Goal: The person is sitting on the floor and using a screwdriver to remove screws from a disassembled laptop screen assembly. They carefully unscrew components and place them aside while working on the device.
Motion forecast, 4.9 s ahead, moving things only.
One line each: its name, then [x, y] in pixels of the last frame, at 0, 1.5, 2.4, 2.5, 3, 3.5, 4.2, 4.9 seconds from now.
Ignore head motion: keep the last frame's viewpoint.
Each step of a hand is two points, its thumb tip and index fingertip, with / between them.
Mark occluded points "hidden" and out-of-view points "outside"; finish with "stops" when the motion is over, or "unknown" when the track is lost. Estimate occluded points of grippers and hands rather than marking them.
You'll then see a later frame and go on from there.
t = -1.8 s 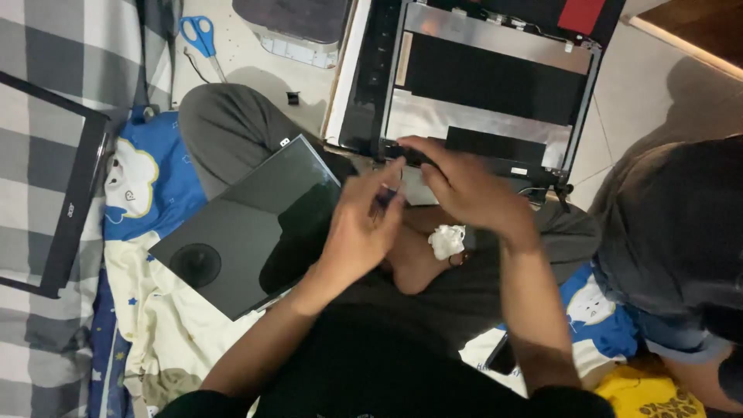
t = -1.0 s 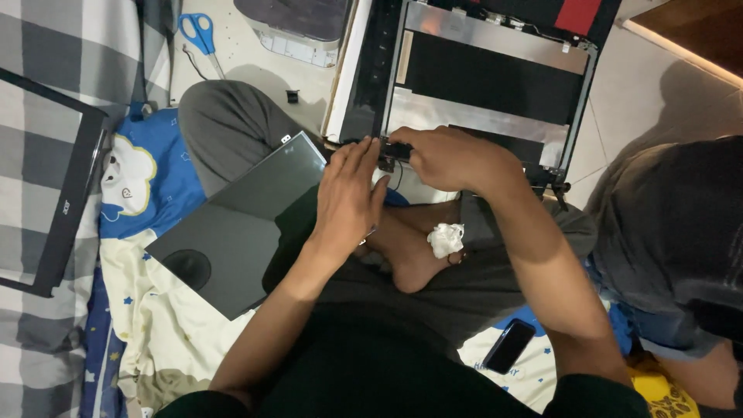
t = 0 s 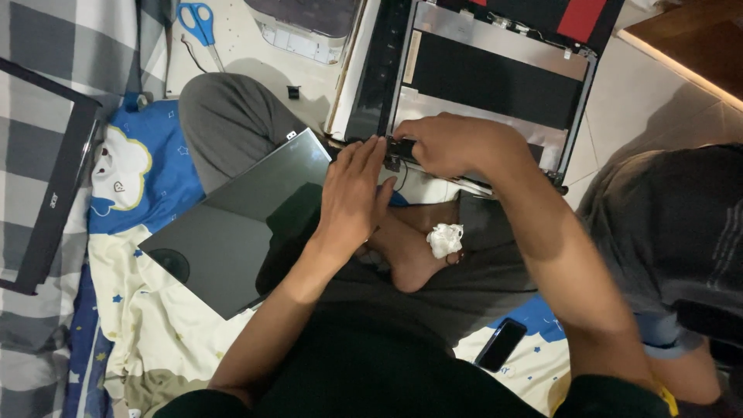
black precision screwdriver: [403, 149] [411, 128] [426, 141] [429, 142] [426, 141] [428, 143] [412, 144] [431, 141]
left hand: [396, 182]/[383, 142] [403, 132]/[417, 135] [439, 138]/[445, 132] [441, 145]/[447, 133] [433, 133]/[441, 134] [436, 134]/[445, 126] [435, 129]/[444, 123] [442, 131]/[450, 126]
right hand: [418, 149]/[396, 135] [400, 115]/[388, 85] [412, 135]/[422, 133] [415, 138]/[421, 136] [412, 135]/[409, 126] [417, 137]/[405, 128] [395, 151]/[419, 163] [414, 133]/[407, 137]

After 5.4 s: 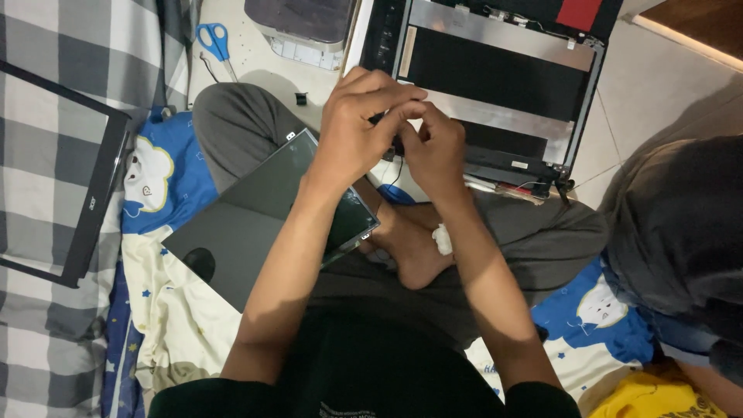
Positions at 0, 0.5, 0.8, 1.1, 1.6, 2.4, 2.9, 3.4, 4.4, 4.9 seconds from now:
black precision screwdriver: [412, 121] [417, 122] [415, 127] [419, 134] [426, 129] [436, 121] [471, 175] [471, 199] stops
left hand: [419, 105]/[426, 98] [419, 103]/[427, 96] [417, 110]/[425, 103] [429, 119]/[430, 109] [435, 122]/[434, 111] [410, 106]/[412, 88] outside outside [358, 64]/[365, 67] [293, 34]/[299, 39]
right hand: [403, 122]/[401, 119] [408, 121]/[397, 123] [406, 122]/[404, 135] [412, 122]/[405, 132] [413, 123]/[409, 139] [414, 122]/[418, 116] [461, 174]/[462, 171] [459, 198]/[461, 192] stops

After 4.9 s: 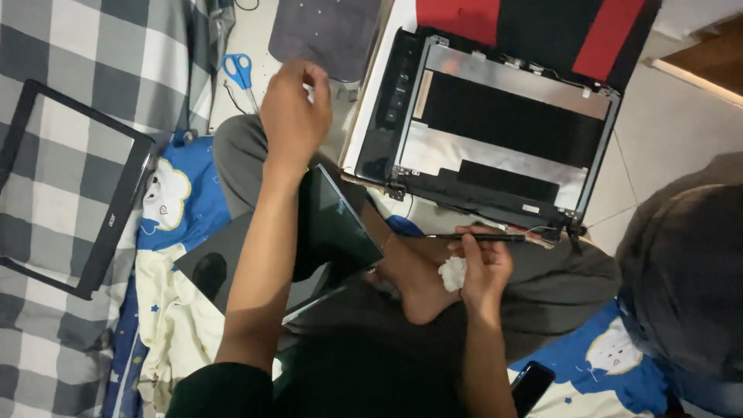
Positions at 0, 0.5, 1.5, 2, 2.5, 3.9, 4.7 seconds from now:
black precision screwdriver: [481, 237] [476, 226] [484, 231] [499, 255] [516, 282] [506, 242] [499, 239]
left hand: [318, 76]/[323, 80] [293, 63]/[295, 65] [360, 83]/[360, 97] [439, 227]/[446, 228] [439, 237]/[448, 239] outside [293, 32]/[301, 28]
right hand: [468, 235]/[472, 230] [467, 224]/[470, 219] [472, 225]/[470, 227] [498, 250]/[492, 247] [520, 283]/[519, 279] [504, 237]/[501, 234] [500, 233]/[497, 235]

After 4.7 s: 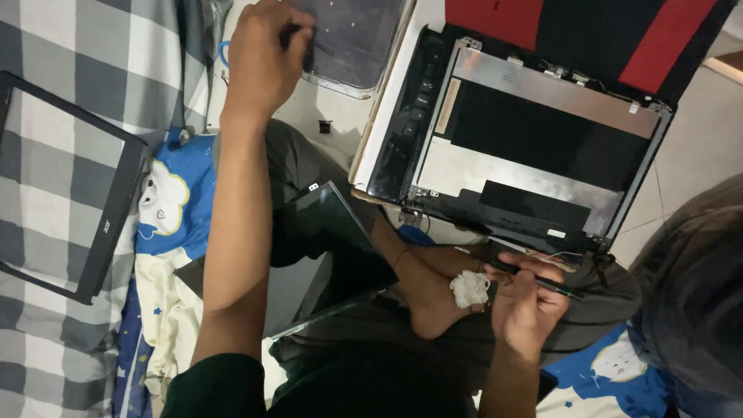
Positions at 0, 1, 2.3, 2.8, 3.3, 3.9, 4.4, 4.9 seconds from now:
black precision screwdriver: [522, 274] [526, 275] [537, 314] [532, 348] [551, 386] [553, 388] [534, 376] [480, 314]
tiny silver screw: hidden hidden [430, 235] [456, 308] [462, 328] [466, 327] [453, 310] [435, 253]
left hand: [300, 32]/[310, 28] [301, 54]/[306, 53] [427, 237]/[410, 218] [451, 303]/[451, 296] [446, 323]/[445, 314] [466, 331]/[465, 326] [452, 312]/[449, 307] [429, 247]/[435, 242]
right hand: [524, 269]/[521, 269] [524, 268]/[522, 265] [534, 309]/[533, 305] [526, 350]/[533, 344] [544, 404]/[559, 377] [553, 384]/[564, 387] [533, 392]/[514, 372] [464, 317]/[479, 294]

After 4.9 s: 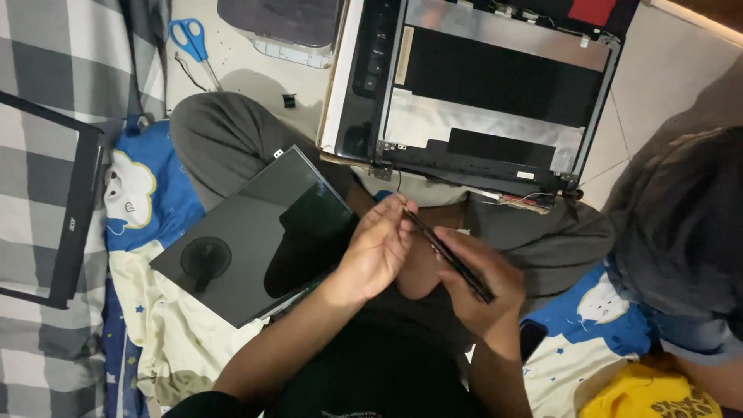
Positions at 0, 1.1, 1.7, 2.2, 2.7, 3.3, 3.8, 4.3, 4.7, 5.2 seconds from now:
black precision screwdriver: [448, 255] [431, 238] [411, 169] [388, 157] [383, 158] [367, 134] [348, 106] [396, 155] [391, 167] [385, 166]
left hand: [399, 207]/[405, 201] [407, 209]/[421, 207] [380, 206]/[383, 161] [381, 187]/[367, 160] [382, 181]/[373, 158] [373, 171]/[370, 155] [377, 155]/[367, 174] [387, 161]/[404, 160] [398, 170]/[422, 163] [393, 160]/[410, 166]
right hand: [434, 261]/[445, 236] [425, 237]/[413, 200] [416, 176]/[380, 156] [395, 163]/[380, 149] [393, 162]/[379, 150] [395, 149]/[399, 151] [299, 81]/[305, 75] [384, 162]/[376, 149] [379, 147]/[376, 138] [383, 151]/[376, 142]

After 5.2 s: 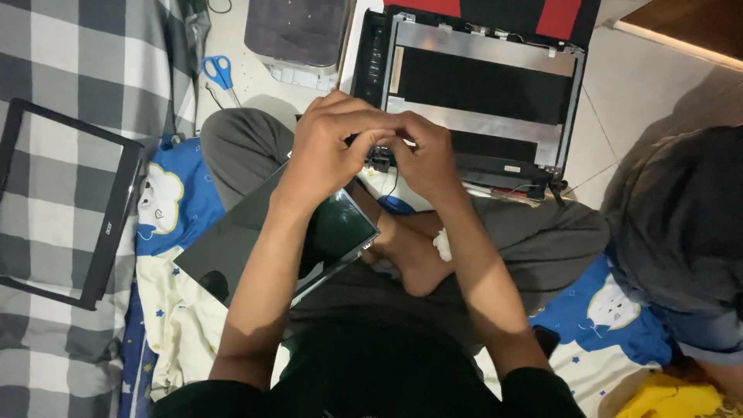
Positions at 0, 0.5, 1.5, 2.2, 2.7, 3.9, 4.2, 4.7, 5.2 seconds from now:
black precision screwdriver: [383, 139] [387, 140] [401, 145] [403, 151] [399, 146] [398, 140] [386, 135] [386, 137] [391, 147]
left hand: [388, 126]/[402, 128] [387, 128]/[395, 134] [388, 128]/[403, 140] [398, 135]/[407, 140] [397, 127]/[405, 130] [375, 118]/[398, 126] [371, 116]/[389, 124] [376, 115]/[392, 123] [382, 126]/[399, 134]
right hand: [382, 135]/[376, 125] [375, 141]/[373, 135] [393, 138]/[382, 140] [401, 140]/[391, 144] [396, 138]/[385, 131] [385, 138]/[382, 125] [378, 135]/[368, 125] [376, 137]/[367, 130] [380, 144]/[375, 121]

